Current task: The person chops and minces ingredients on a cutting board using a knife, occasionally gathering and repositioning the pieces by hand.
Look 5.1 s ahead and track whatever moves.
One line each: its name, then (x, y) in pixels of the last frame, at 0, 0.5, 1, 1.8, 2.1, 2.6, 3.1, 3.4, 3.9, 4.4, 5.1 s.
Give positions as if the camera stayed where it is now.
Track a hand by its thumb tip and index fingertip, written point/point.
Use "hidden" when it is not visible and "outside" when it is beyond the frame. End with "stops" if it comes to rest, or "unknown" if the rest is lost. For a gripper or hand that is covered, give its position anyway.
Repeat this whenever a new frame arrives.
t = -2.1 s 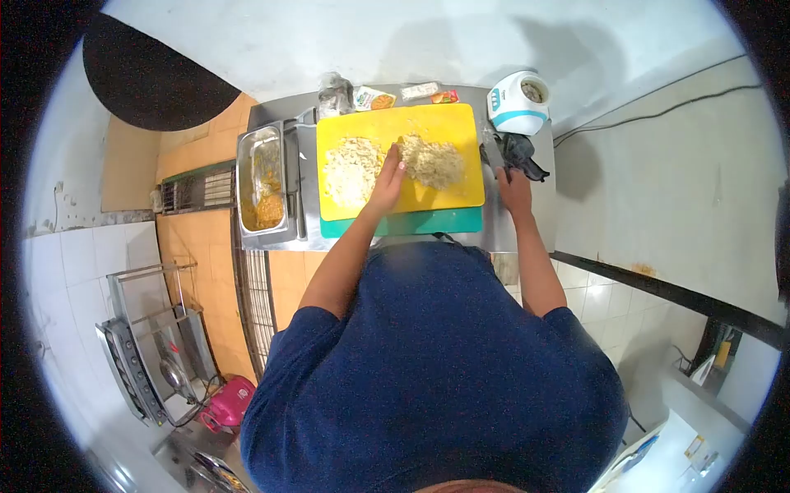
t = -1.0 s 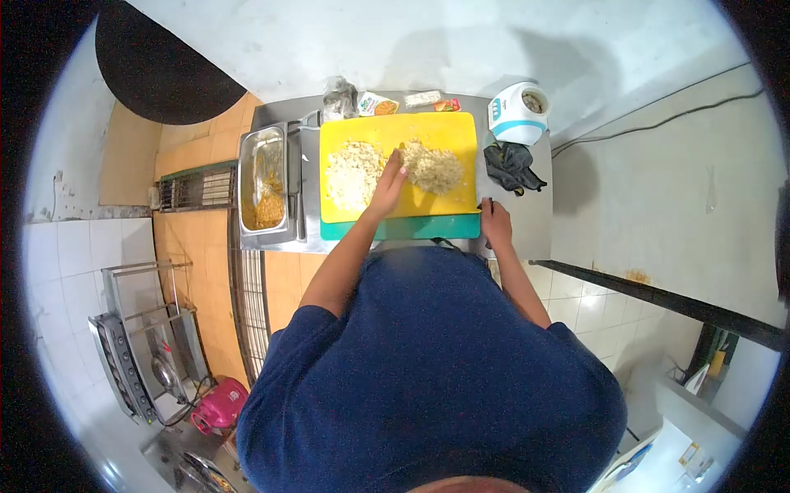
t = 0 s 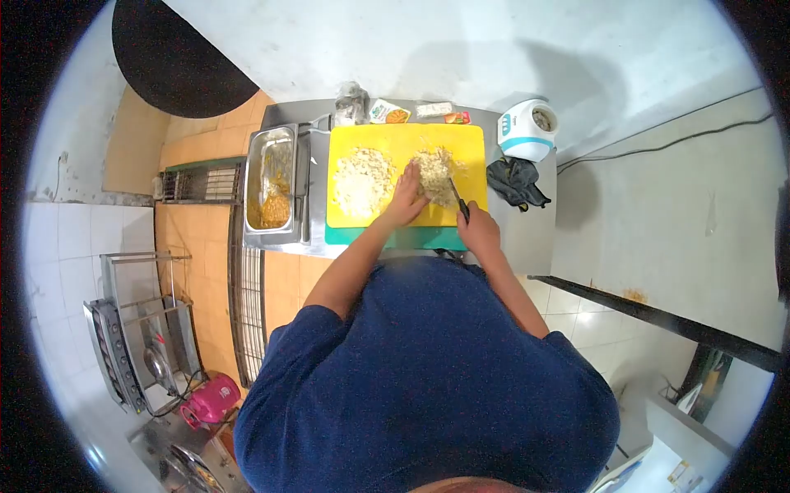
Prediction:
black-handled kitchen knife: (456, 192) (453, 193) (451, 193) (457, 191) (456, 196) (460, 205) (455, 194) (453, 197) (467, 203) (478, 194) (448, 189)
pile of finely minced pale ingredients: (436, 175) (433, 176) (432, 175) (431, 170) (442, 178) (446, 180) (447, 175) (448, 173) (456, 179) (449, 174) (449, 174)
left hand: (429, 197)/(415, 164) (429, 198)/(416, 164) (428, 198)/(416, 164) (448, 216)/(459, 191) (443, 199)/(454, 176) (429, 171)/(429, 143) (432, 198)/(440, 174) unknown
right hand: (459, 215)/(469, 213) (458, 209)/(466, 210) (453, 211)/(460, 212) (464, 205)/(461, 213) (463, 210)/(461, 218) (471, 219)/(469, 230) (462, 216)/(474, 206) (461, 217)/(473, 205) (476, 226)/(488, 212) (486, 220)/(500, 218) (453, 214)/(467, 206)

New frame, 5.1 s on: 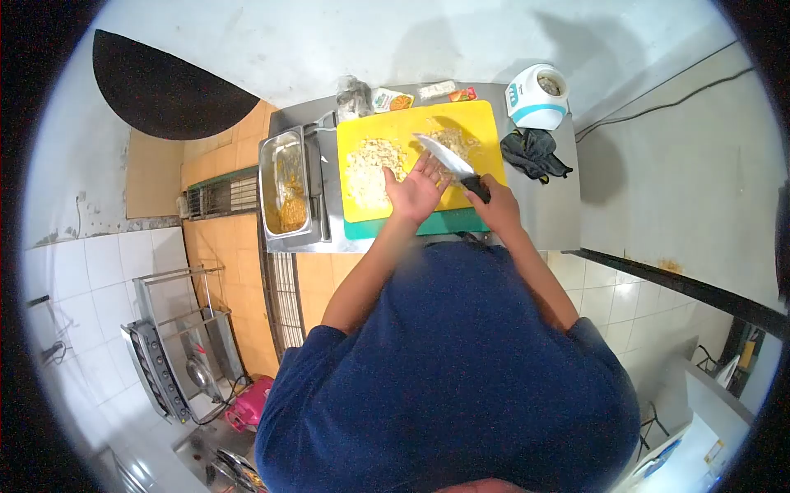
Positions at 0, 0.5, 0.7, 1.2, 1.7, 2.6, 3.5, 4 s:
black-handled kitchen knife: (459, 169) (462, 171) (460, 175) (467, 168) (463, 167) (468, 162) (505, 196) (497, 179)
left hand: (381, 165)/(432, 149) (385, 167)/(435, 158) (383, 166)/(429, 154) (378, 163)/(419, 151) (383, 160)/(423, 148) (383, 148)/(420, 140) (399, 172)/(409, 168) (405, 175)/(409, 172)
right hand: (467, 195)/(482, 184) (471, 196)/(485, 186) (471, 201)/(485, 191) (477, 193)/(490, 185) (473, 195)/(488, 186) (476, 189)/(491, 181) (529, 202)/(530, 189) (520, 187)/(521, 174)

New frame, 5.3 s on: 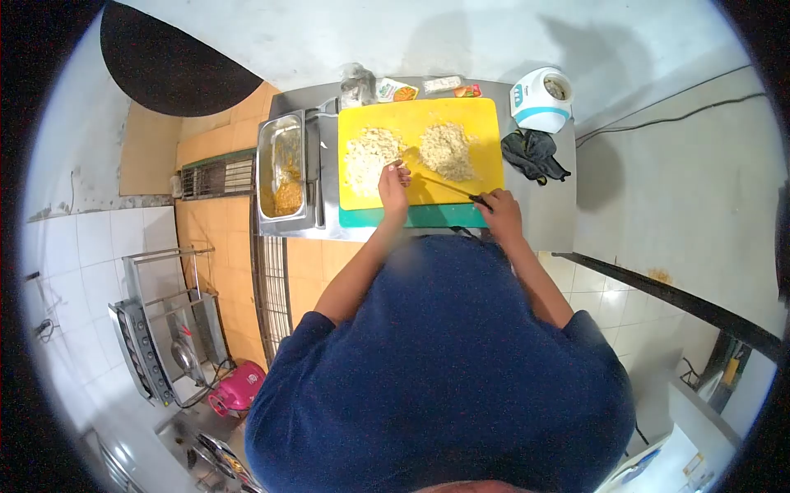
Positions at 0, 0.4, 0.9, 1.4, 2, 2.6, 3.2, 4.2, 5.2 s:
black-handled kitchen knife: (458, 191) (455, 187) (441, 193) (478, 163) (486, 167) (468, 112) (491, 127) (503, 160) (485, 170)
left hand: (391, 166)/(402, 163) (408, 177)/(418, 183) (395, 169)/(406, 172) (421, 174)/(416, 159) (400, 156)/(399, 151) (419, 139)/(414, 129) (435, 124)/(430, 107) (427, 141)/(422, 123) (430, 144)/(422, 126)
right hand: (477, 206)/(482, 197) (470, 206)/(475, 199) (455, 210)/(463, 203) (486, 190)/(490, 185) (490, 194)/(495, 191) (486, 126)/(488, 115) (510, 144)/(513, 134) (507, 181)/(514, 177) (491, 194)/(500, 186)

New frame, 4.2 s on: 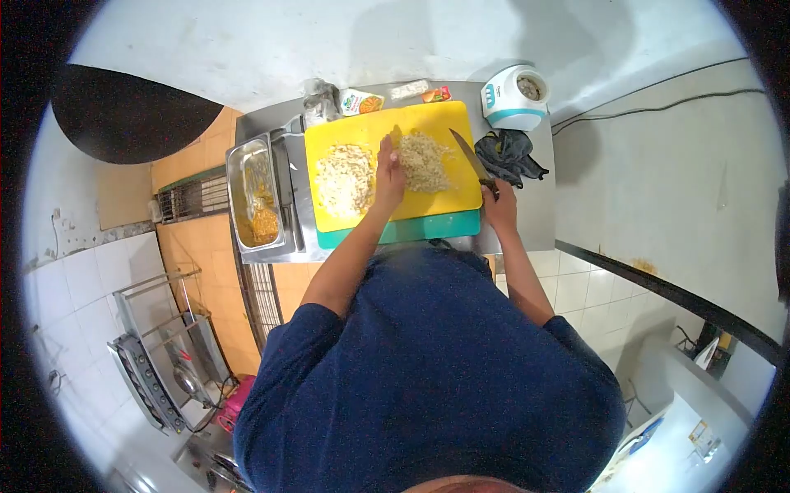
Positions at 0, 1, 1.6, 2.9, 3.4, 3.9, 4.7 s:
black-handled kitchen knife: (478, 166) (459, 181) (471, 167) (448, 177) (462, 156) (437, 171) (438, 182)
left hand: (397, 157)/(390, 138) (400, 160)/(390, 141) (408, 171)/(393, 146) (409, 162)/(399, 139) (395, 147)/(387, 128) (423, 154)/(405, 134) (434, 159)/(408, 139)
right hand: (483, 188)/(490, 183) (467, 205)/(476, 195) (480, 191)/(485, 180) (454, 198)/(462, 191) (471, 176)/(478, 168) (441, 190)/(449, 184) (439, 201)/(447, 198)

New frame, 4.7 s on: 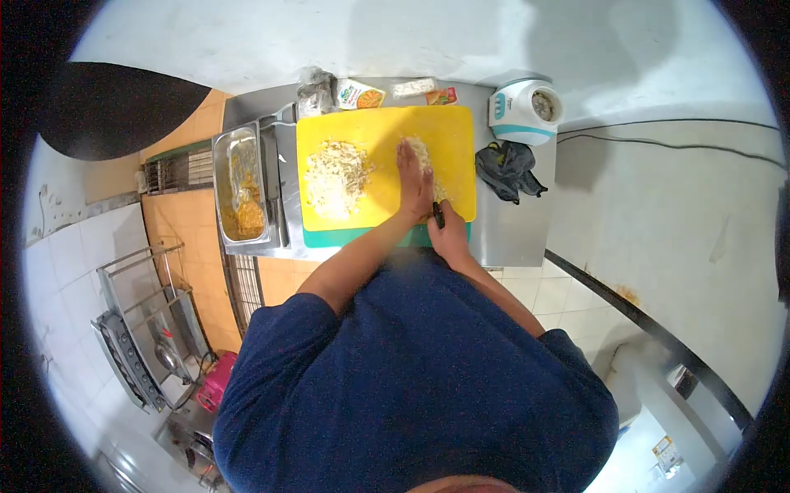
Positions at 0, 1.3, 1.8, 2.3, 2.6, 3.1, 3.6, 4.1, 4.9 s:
black-handled kitchen knife: (433, 194) (446, 168) (447, 197) (452, 207) (447, 200) (473, 210) (445, 223) (446, 209) (442, 185)
pile of finely minced pale ingredients: (425, 164) (418, 182) (418, 182) (424, 187) (419, 178) (422, 186) (420, 179) (420, 176) (417, 163)
left hand: (432, 170)/(406, 143) (395, 187)/(375, 153) (436, 211)/(445, 180) (421, 197)/(416, 160) (436, 223)/(450, 198) (397, 195)/(398, 166) (391, 203)/(391, 188) (402, 218)/(401, 211) (395, 193)/(393, 190)
right hand: (432, 214)/(441, 211) (453, 188)/(454, 182) (465, 215)/(459, 216) (468, 233)/(478, 222) (460, 225)/(472, 209) (485, 233)/(499, 217) (461, 235)/(466, 224) (470, 216)/(472, 206) (464, 192)/(466, 180)

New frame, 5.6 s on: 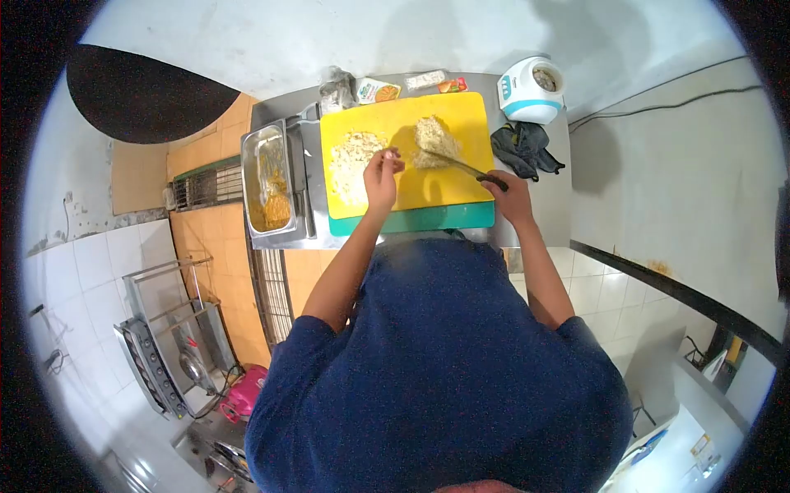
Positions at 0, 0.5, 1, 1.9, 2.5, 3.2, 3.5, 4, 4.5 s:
black-handled kitchen knife: (469, 169) (449, 185) (453, 175) (457, 157) (475, 153) (445, 164) (437, 165) (445, 165) (439, 169)
left hand: (388, 154)/(397, 152) (368, 135)/(405, 128) (354, 144)/(387, 130) (376, 145)/(407, 140) (364, 141)/(394, 135) (355, 129)/(400, 111) (358, 137)/(407, 117) (339, 139)/(390, 108) (334, 138)/(387, 104)
right hand: (484, 186)/(489, 181) (464, 201)/(476, 197) (463, 194)/(475, 192) (471, 180)/(482, 178) (479, 178)/(491, 177) (458, 183)/(470, 185) (445, 182)/(460, 183) (454, 183)/(468, 186) (451, 184)/(466, 186)

